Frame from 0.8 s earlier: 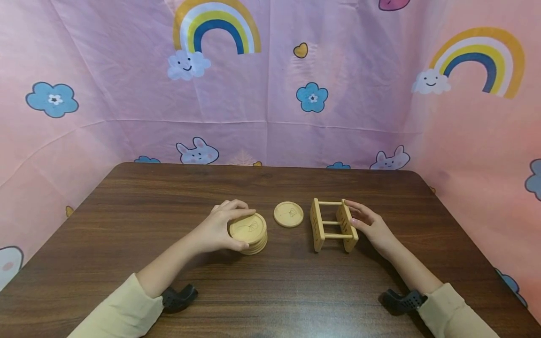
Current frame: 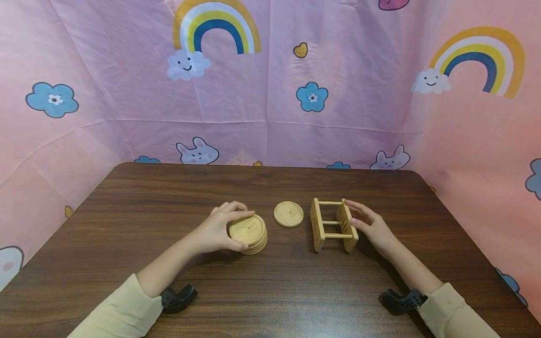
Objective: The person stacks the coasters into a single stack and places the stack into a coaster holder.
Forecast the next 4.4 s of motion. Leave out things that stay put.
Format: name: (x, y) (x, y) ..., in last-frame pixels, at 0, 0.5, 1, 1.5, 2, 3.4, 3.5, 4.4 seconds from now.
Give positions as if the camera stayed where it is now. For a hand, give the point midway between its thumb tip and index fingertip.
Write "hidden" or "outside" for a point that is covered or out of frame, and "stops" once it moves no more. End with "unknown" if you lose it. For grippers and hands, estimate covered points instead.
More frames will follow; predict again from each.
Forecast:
left hand: (243, 230) (243, 230) (243, 230) (245, 224) (253, 217) (294, 211) (295, 210) (290, 202)

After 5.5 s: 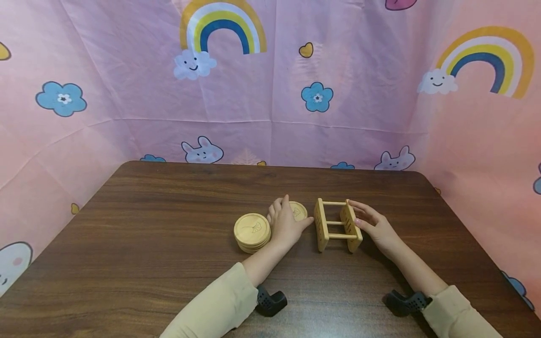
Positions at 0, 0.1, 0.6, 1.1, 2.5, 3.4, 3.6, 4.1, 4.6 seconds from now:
round wooden coaster: (296, 212) (296, 212) (297, 213) (297, 213) (301, 207) (303, 200) (303, 199) (300, 201) (297, 205)

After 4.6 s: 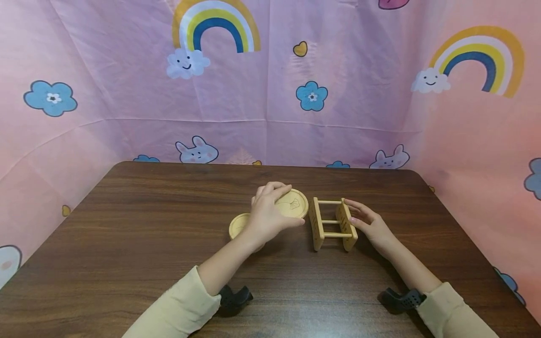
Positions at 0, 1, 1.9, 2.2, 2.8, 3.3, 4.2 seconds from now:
round wooden coaster: (291, 205) (273, 211) (251, 220) (245, 223) stops
left hand: (290, 203) (273, 210) (251, 220) (246, 223) stops

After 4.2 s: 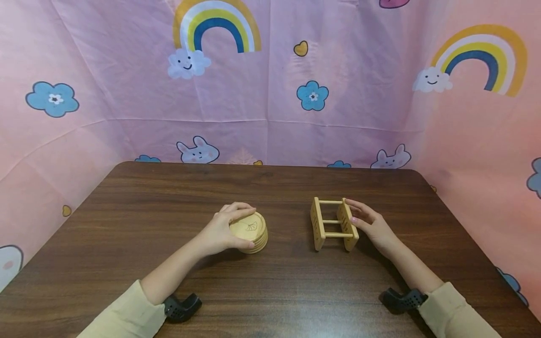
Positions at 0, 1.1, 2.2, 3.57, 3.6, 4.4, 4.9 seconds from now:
left hand: (247, 227) (239, 218) (229, 217) (234, 224) (235, 224) (238, 223) (239, 223)
right hand: (338, 209) (346, 200) (298, 216) (253, 235) (253, 235) stops

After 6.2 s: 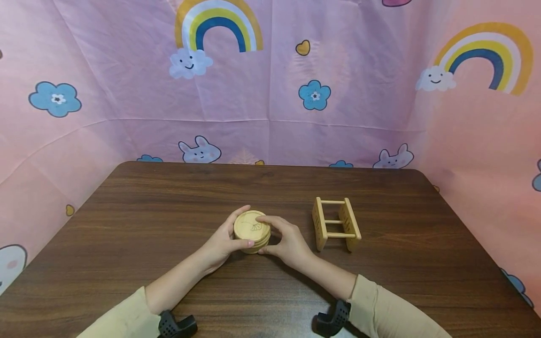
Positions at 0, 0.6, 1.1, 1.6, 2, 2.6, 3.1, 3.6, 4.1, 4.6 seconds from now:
stack of wooden coasters: (252, 231) (252, 231) (252, 228) (252, 224) (257, 222) (262, 220) (266, 220) (270, 219) (276, 218) (279, 216)
left hand: (244, 223) (243, 221) (241, 218) (239, 214) (242, 212) (246, 210) (250, 210) (252, 210) (258, 210) (262, 209)
right hand: (250, 236) (250, 233) (252, 227) (254, 221) (256, 218) (258, 217) (260, 217) (261, 216) (264, 215) (266, 214)

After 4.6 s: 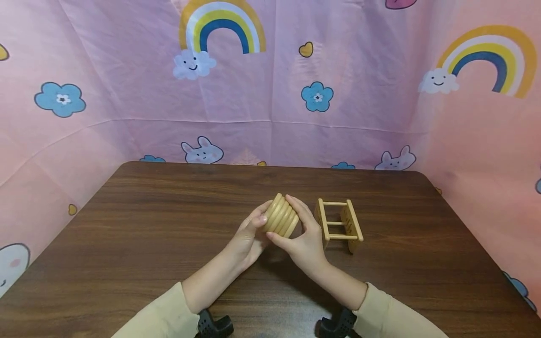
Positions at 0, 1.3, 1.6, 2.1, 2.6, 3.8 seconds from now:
stack of wooden coasters: (281, 217) (284, 222) (285, 222) (290, 218) (297, 214) (330, 209)
left hand: (264, 210) (272, 216) (275, 215) (281, 213) (288, 210) (323, 205)
right hand: (269, 215) (270, 224) (271, 224) (275, 223) (281, 220) (315, 215)

